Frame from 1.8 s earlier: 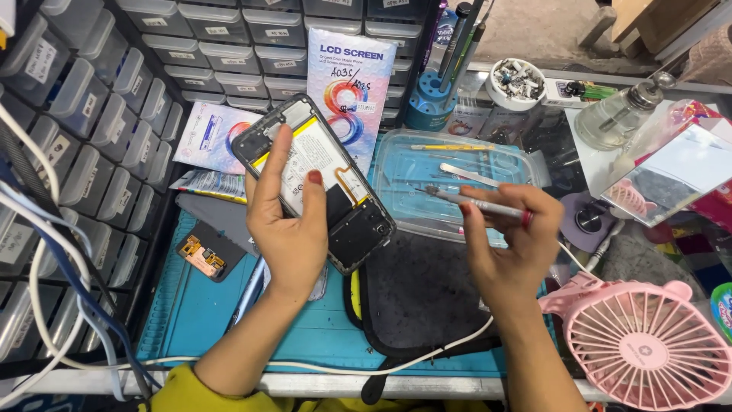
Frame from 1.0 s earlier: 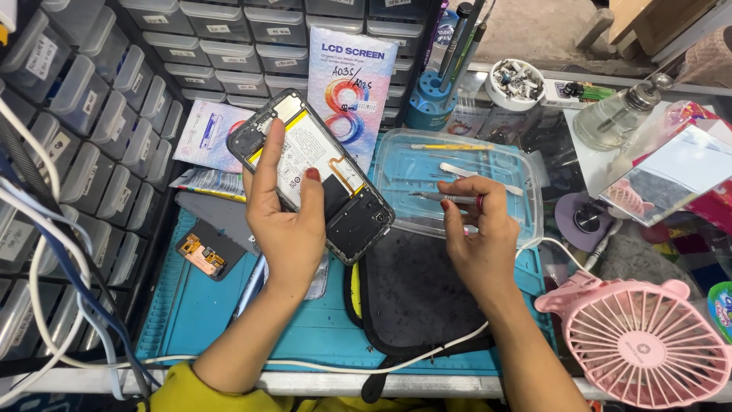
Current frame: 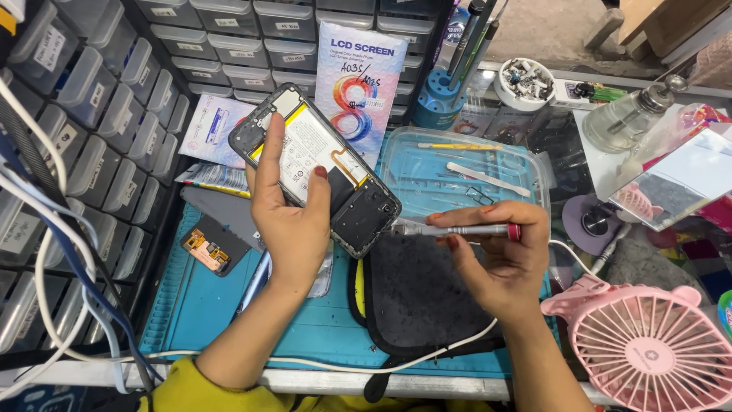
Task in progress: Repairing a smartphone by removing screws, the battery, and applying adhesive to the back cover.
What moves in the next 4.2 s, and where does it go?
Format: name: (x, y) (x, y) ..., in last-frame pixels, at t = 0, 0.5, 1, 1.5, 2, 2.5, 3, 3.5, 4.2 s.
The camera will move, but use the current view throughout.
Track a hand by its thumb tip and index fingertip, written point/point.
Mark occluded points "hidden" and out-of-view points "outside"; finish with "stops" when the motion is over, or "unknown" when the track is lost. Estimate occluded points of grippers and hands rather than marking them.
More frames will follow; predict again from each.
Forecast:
opened black smartphone: (316, 169) (316, 170) (316, 171) (361, 207) (392, 234) (392, 234) (384, 225) (322, 170) (321, 169)
silver screwdriver with red cap: (457, 230) (453, 233) (451, 232) (486, 209) (479, 211) (477, 220) (486, 221) (456, 249) (443, 253)
left hand: (314, 174)/(271, 118) (317, 174)/(271, 120) (316, 176)/(270, 122) (368, 196)/(361, 159) (394, 204)/(399, 207) (387, 199)/(394, 212) (384, 192)/(384, 171) (320, 169)/(298, 124) (320, 172)/(296, 127)
right hand: (450, 236)/(489, 215) (445, 240)/(482, 220) (443, 240)/(481, 220) (494, 215)/(540, 190) (483, 219)/(533, 198) (480, 226)/(529, 219) (479, 230)/(538, 223) (450, 253)/(486, 245) (432, 262)/(460, 258)

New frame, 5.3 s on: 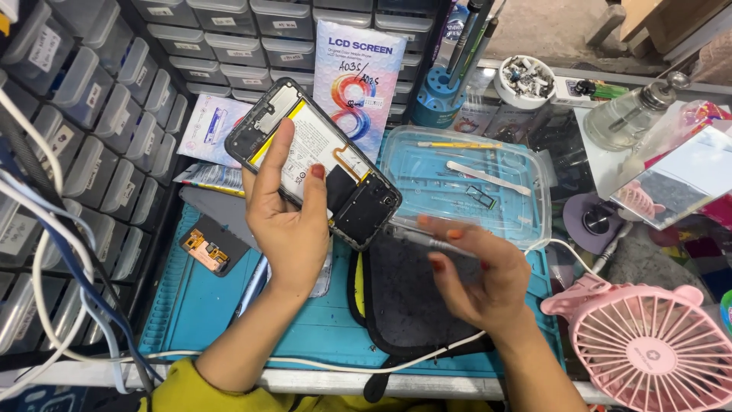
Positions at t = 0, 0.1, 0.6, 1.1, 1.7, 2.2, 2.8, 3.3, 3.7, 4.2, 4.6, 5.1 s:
opened black smartphone: (313, 164) (312, 160) (309, 161) (308, 157) (288, 152) (300, 160) (314, 169) (316, 169) (315, 167) (323, 172) (325, 169) (281, 149)
silver screwdriver with red cap: (436, 243) (435, 240) (436, 234) (434, 234) (433, 214) (486, 200) (473, 199) (473, 199) (468, 207) (453, 221) (459, 218) (439, 198)
left hand: (316, 168)/(288, 129) (314, 167)/(287, 129) (308, 167)/(278, 129) (311, 167)/(275, 132) (293, 157)/(256, 121) (305, 162)/(272, 123) (311, 168)/(279, 126) (313, 168)/(281, 127) (316, 173)/(288, 132) (323, 182)/(301, 142) (322, 182)/(302, 143) (286, 156)/(249, 117)
right hand: (428, 257)/(452, 239) (427, 254)/(451, 239) (435, 247)/(456, 225) (433, 243)/(455, 245) (433, 218)/(447, 206) (485, 204)/(525, 197) (476, 202)/(514, 194) (475, 203)/(514, 194) (463, 219)/(500, 214) (451, 226)/(480, 223) (451, 221)/(486, 227) (439, 206)/(451, 201)

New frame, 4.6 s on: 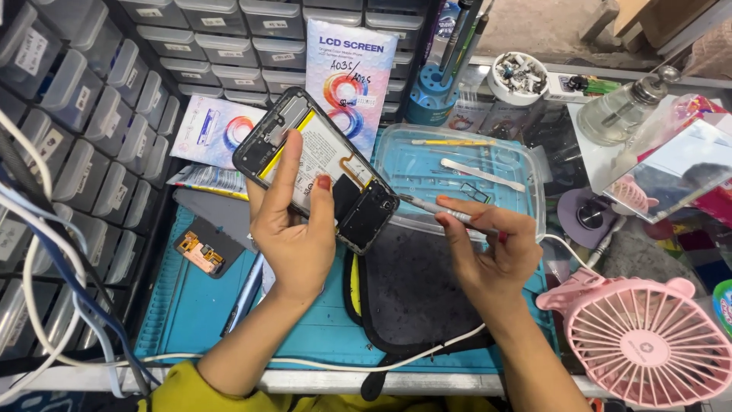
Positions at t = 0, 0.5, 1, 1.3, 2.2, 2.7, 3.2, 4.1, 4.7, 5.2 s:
opened black smartphone: (317, 169) (273, 150) (278, 153) (283, 156) (287, 159) (288, 159) (286, 158) (293, 159) stops
silver screwdriver with red cap: (452, 215) (432, 196) (462, 190) (447, 200) (447, 198) (449, 197) (450, 199) (433, 220) stops
left hand: (315, 182)/(293, 143) (278, 157)/(240, 118) (279, 158)/(237, 118) (282, 158)/(238, 118) (284, 161)/(242, 120) (286, 163)/(246, 122) (287, 163)/(246, 123) (296, 170)/(262, 132) stops
right hand: (444, 219)/(478, 224) (432, 204)/(444, 199) (472, 191)/(499, 185) (458, 199)/(483, 183) (459, 197)/(487, 184) (459, 197)/(486, 186) (459, 199)/(489, 189) (430, 228)/(455, 217) (428, 230)/(451, 220) (426, 234)/(446, 230)

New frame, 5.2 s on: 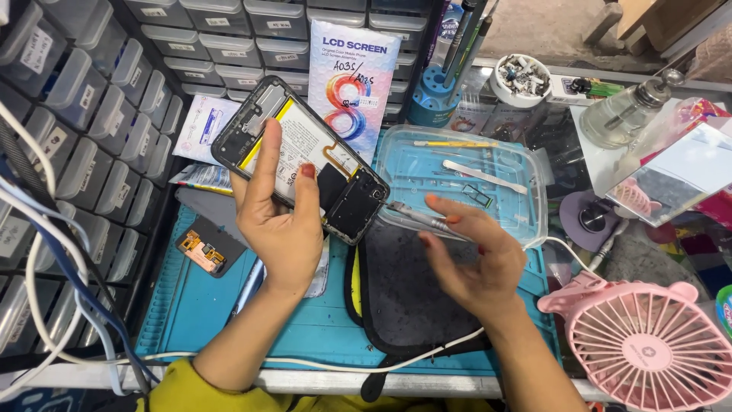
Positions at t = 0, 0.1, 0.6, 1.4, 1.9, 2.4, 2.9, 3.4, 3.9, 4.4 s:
opened black smartphone: (300, 160) (301, 158) (302, 160) (310, 165) (314, 167) (319, 167) (361, 220) (371, 234) (361, 228) (361, 222)
silver screwdriver with red cap: (433, 223) (433, 224) (439, 223) (449, 218) (447, 220) (452, 220) (479, 226) (498, 214) (508, 200) (494, 184)
clear plastic tray holding small tools: (461, 183) (461, 183) (461, 183) (461, 183) (461, 183) (461, 183) (461, 183) (473, 169) (459, 172) (459, 172)
left hand: (302, 168)/(271, 128) (300, 166)/(267, 128) (304, 169)/(270, 129) (310, 171)/(278, 133) (315, 173)/(284, 134) (317, 171)/(284, 132) (372, 210)/(350, 129) (375, 208)/(369, 159) (363, 198)/(354, 156) (354, 198)/(348, 165)
right hand: (430, 233)/(451, 229) (428, 227)/(451, 227) (430, 231)/(460, 219) (437, 227)/(466, 213) (434, 228)/(465, 212) (444, 221)/(488, 213) (467, 248)/(463, 212) (479, 225)/(485, 208) (495, 194)/(502, 186) (486, 183)/(492, 175)

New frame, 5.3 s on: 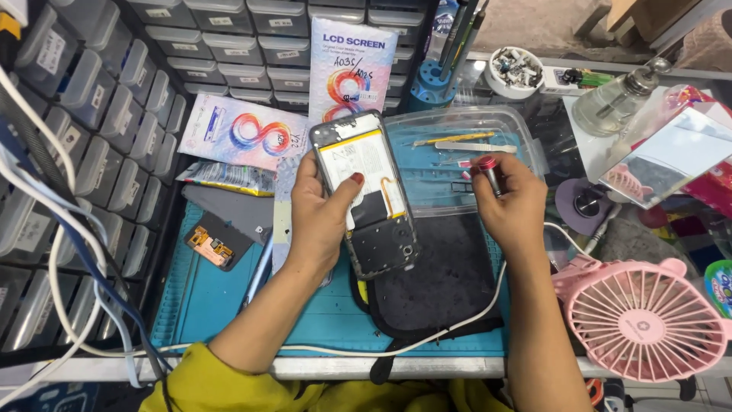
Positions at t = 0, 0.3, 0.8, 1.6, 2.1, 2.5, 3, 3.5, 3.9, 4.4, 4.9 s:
opened black smartphone: (364, 195) (354, 182) (356, 165) (365, 147) stops
silver screwdriver with red cap: (494, 183) (446, 230) (451, 229) stops
left hand: (361, 177)/(337, 146) (341, 166)/(313, 143) (351, 167)/(332, 137) (346, 180)/(345, 131) (349, 184)/(345, 133) (358, 190)/(346, 134) (361, 192)/(342, 134) (364, 190)/(344, 135) (369, 193)/(344, 134) (371, 195)/(346, 138) (376, 193)/(353, 139)
right hand: (469, 173)/(465, 166) (410, 246)/(399, 210) (407, 234)/(404, 199) (405, 232)/(403, 198) (405, 236)/(405, 199) (411, 243)/(410, 201) (401, 244)/(401, 201) (403, 247)/(403, 201) (403, 249)/(404, 203) (407, 245)/(406, 203) (408, 244)/(406, 200)

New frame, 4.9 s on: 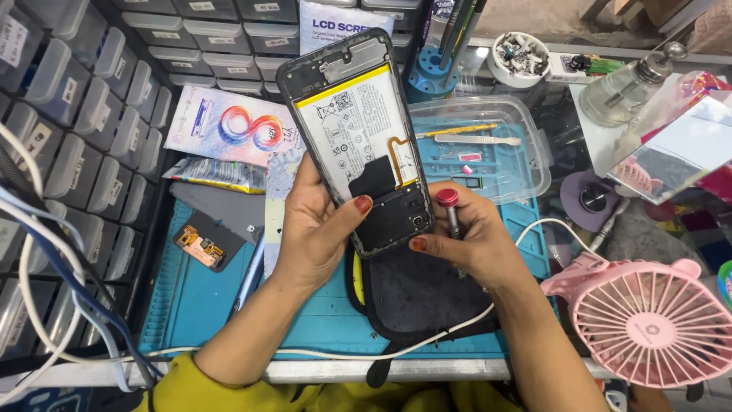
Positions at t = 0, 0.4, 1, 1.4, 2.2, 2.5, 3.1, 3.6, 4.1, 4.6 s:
opened black smartphone: (356, 144) (358, 149) (355, 143) (356, 143) (358, 145) (355, 146) (362, 151) (428, 250) (379, 133) (368, 153)
silver screwdriver with red cap: (454, 233) (458, 239) (462, 241) (459, 238) (454, 230) (490, 230) (493, 204) (537, 207) (462, 247) (427, 279)
left hand: (370, 192)/(345, 133) (364, 192)/(340, 130) (370, 201)/(342, 134) (339, 198)/(333, 125) (319, 180)/(325, 128) (317, 179)/(323, 130) (331, 183)/(337, 130) (410, 239)/(432, 197) (346, 189)/(335, 116) (346, 178)/(345, 121)
right hand: (405, 245)/(404, 198) (411, 252)/(411, 202) (411, 257)/(412, 208) (409, 249)/(410, 201) (412, 239)/(412, 197) (467, 183)/(468, 159) (496, 186)/(476, 168) (502, 186)/(482, 174) (436, 210)/(426, 201) (393, 237)/(385, 223)

